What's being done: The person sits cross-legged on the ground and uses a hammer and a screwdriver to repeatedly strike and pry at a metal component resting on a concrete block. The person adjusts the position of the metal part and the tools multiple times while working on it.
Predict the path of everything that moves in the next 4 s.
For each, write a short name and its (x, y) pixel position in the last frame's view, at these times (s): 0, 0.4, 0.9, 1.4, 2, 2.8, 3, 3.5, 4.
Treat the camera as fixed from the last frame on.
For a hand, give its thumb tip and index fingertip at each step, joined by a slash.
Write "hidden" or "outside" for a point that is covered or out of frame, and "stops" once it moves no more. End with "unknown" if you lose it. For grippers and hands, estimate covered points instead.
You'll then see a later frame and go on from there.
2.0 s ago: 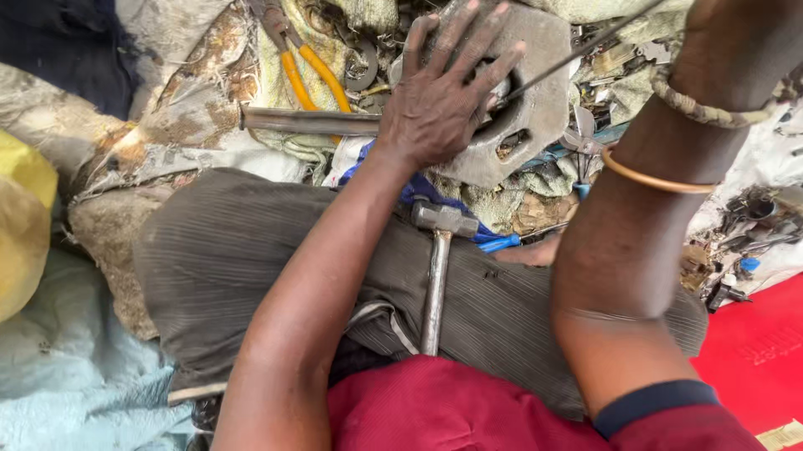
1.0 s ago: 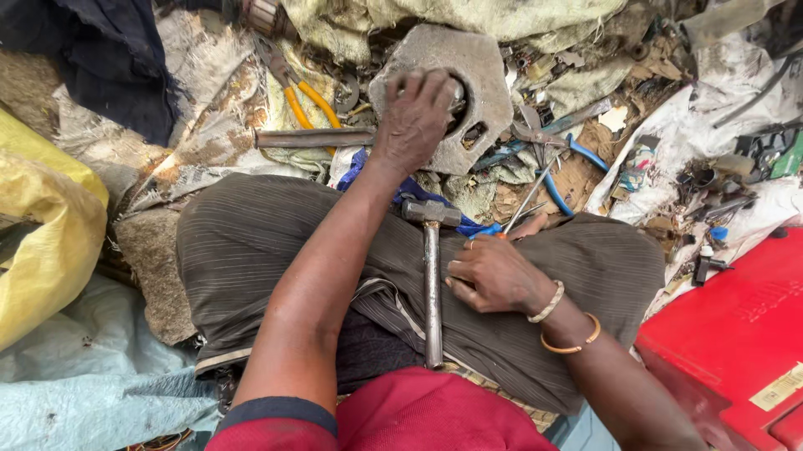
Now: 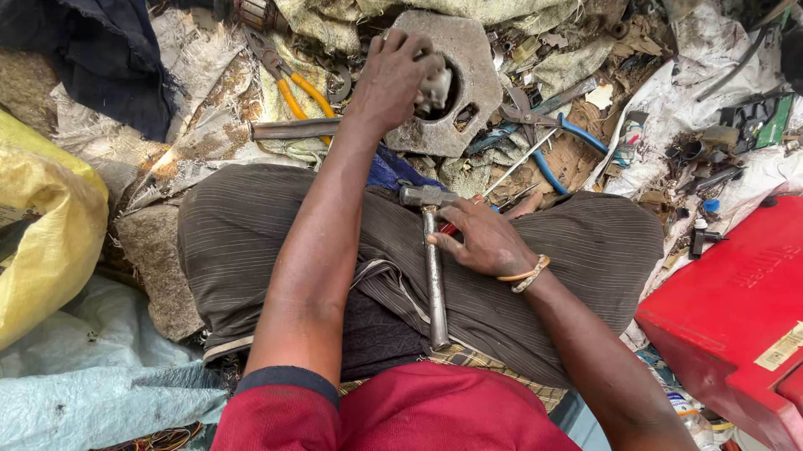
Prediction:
hammer with steel handle: (432, 248) (432, 248) (432, 248) (432, 248) (432, 248) (432, 248) (432, 248) (442, 246) (464, 251)
flat steel chisel: (314, 128) (314, 128) (315, 127) (347, 80) (399, 86) (434, 112) (407, 97) (408, 102) (406, 104)
left hand: (422, 97)/(437, 69) (418, 86)/(426, 54) (333, 123)/(330, 105) (345, 58)/(331, 48) (393, 68)/(388, 55) (444, 131)/(441, 117) (401, 115)/(396, 111) (401, 100)/(407, 90) (402, 100)/(407, 93)
right hand: (430, 244)/(443, 218) (417, 251)/(432, 215) (437, 196)/(448, 188) (386, 275)/(393, 242) (314, 449)/(305, 436) (401, 170)/(420, 141) (410, 241)/(435, 214) (435, 232)/(431, 223) (446, 250)/(450, 215)

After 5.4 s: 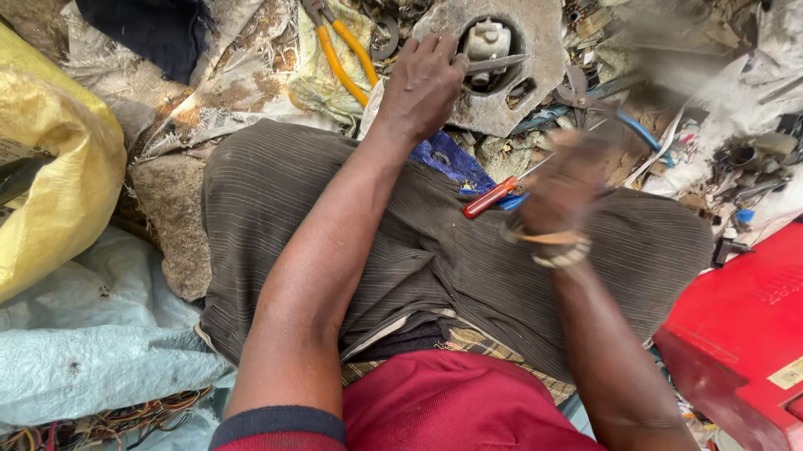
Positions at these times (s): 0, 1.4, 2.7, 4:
hammer with steel handle: (615, 125) (523, 189) (523, 189) (514, 183)
flat steel chisel: (465, 68) (398, 59) outside (456, 62)
left hand: (443, 74)/(453, 69) (385, 84)/(367, 83) outside (442, 71)/(433, 47)
right hand: (556, 131)/(574, 121) (493, 85)/(481, 41) (474, 79)/(506, 25) (487, 194)/(532, 154)

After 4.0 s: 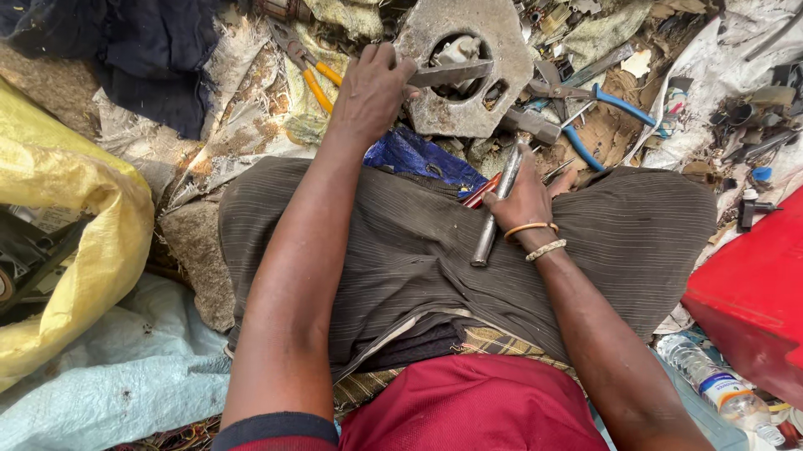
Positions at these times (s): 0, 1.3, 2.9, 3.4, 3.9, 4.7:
long screwdriver with red handle: (492, 185) (492, 185) outside outside outside outside
hammer with steel handle: (508, 179) (496, 122) (454, 221) stops
flat steel chisel: (428, 78) (415, 69) (331, 113) stops
small gray metal component with pipe stub: (458, 61) (458, 61) (460, 83) (461, 85) (459, 87) (459, 76)
left hand: (419, 88)/(408, 69) (406, 68)/(400, 72) (472, 60)/(473, 54) (478, 60)/(471, 65) (474, 69)/(467, 72) (471, 93)/(470, 87)
right hand: (485, 194)/(522, 149) (486, 129)/(504, 97) outside unknown

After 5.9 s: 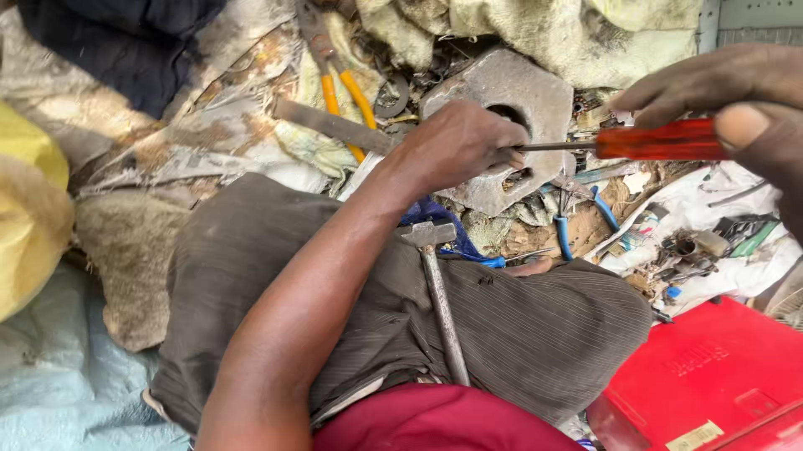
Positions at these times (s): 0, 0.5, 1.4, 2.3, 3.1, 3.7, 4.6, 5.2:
long screwdriver with red handle: (609, 144) (686, 197) (709, 233) (637, 161) (637, 122) (630, 165) (626, 146) (629, 132)
left hand: (519, 152)/(517, 158) (542, 159)/(539, 173) (538, 164)/(533, 173) (529, 155)/(521, 154) (550, 157)/(551, 147) (556, 160)/(572, 153) (575, 158)/(580, 146) (571, 160)/(564, 148)
right hand: (632, 170)/(651, 131) (689, 207)/(700, 198) (685, 261)/(696, 223) (650, 189)/(656, 130) (654, 163)/(663, 172) (628, 196)/(611, 184) (647, 111)/(625, 129) (638, 120)/(621, 145)

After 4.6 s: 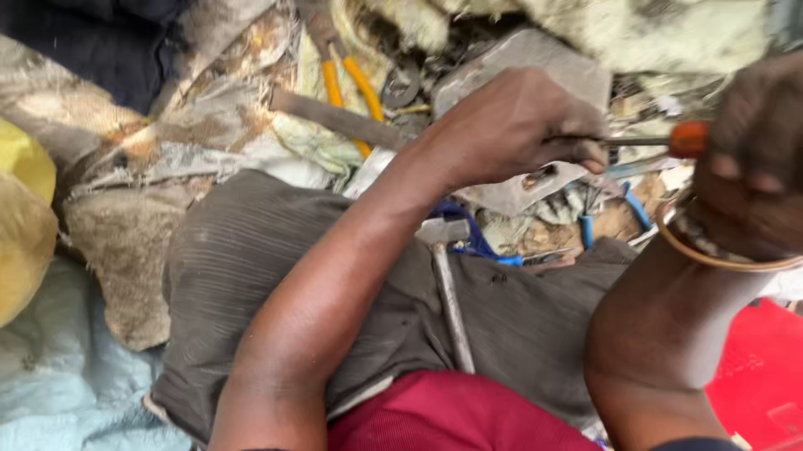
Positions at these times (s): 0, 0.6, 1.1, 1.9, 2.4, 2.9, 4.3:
long screwdriver with red handle: (673, 140) (677, 125) (676, 114) (657, 215) (650, 252) stops
hammer with steel handle: (448, 288) (448, 288) (448, 288) (448, 288) (447, 285) (455, 295) (549, 215)
flat steel chisel: (345, 121) (345, 121) (345, 121) (368, 100) (425, 140) (488, 117) (466, 127)
left hand: (609, 157)/(616, 142) (604, 158)/(596, 143) (600, 156)/(583, 134) (354, 57)/(351, 40) (402, 125)/(397, 100) (478, 94)/(481, 83) (459, 110)/(452, 103)
right hand: (705, 106)/(674, 123) (693, 117)/(668, 144) (687, 123)/(664, 155) (559, 209)/(574, 195) (433, 291)/(452, 278) (443, 274)/(435, 267) (525, 217)/(576, 177)

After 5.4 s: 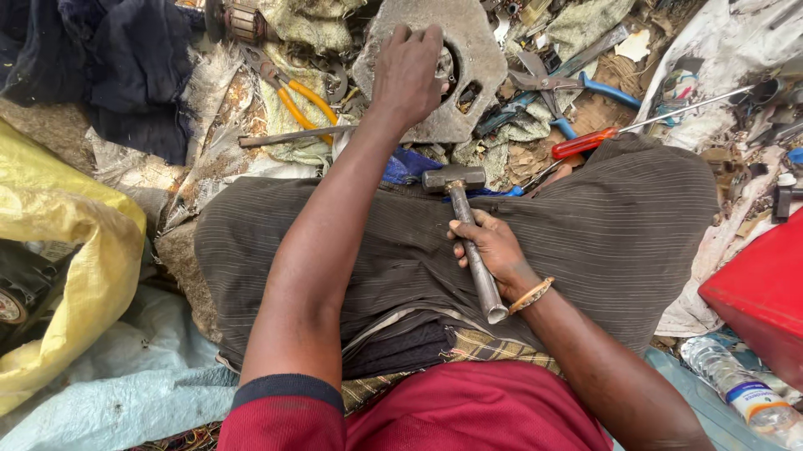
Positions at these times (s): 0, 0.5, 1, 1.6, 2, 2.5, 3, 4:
long screwdriver with red handle: (646, 121) (646, 121) (646, 121) (645, 117) (581, 174) (472, 269) (415, 288) (480, 298)
small gray metal component with pipe stub: (439, 68) (453, 143) (364, 138) (351, 111) (339, 111) (326, 132) (318, 141) (329, 194)
left hand: (433, 82)/(431, 55) (460, 167)/(472, 108) (339, 108)/(342, 109) (319, 85)/(326, 75) (298, 71)/(310, 67) (260, 89)/(287, 88) (260, 99)/(273, 99) (277, 152)/(288, 151)
right hand: (454, 223)/(453, 219) (460, 169)/(474, 125) (379, 170)/(383, 144) (563, 133)/(572, 127) (642, 168)/(641, 152) (511, 322)/(518, 286) (470, 330)/(472, 291) (559, 327)/(536, 314)

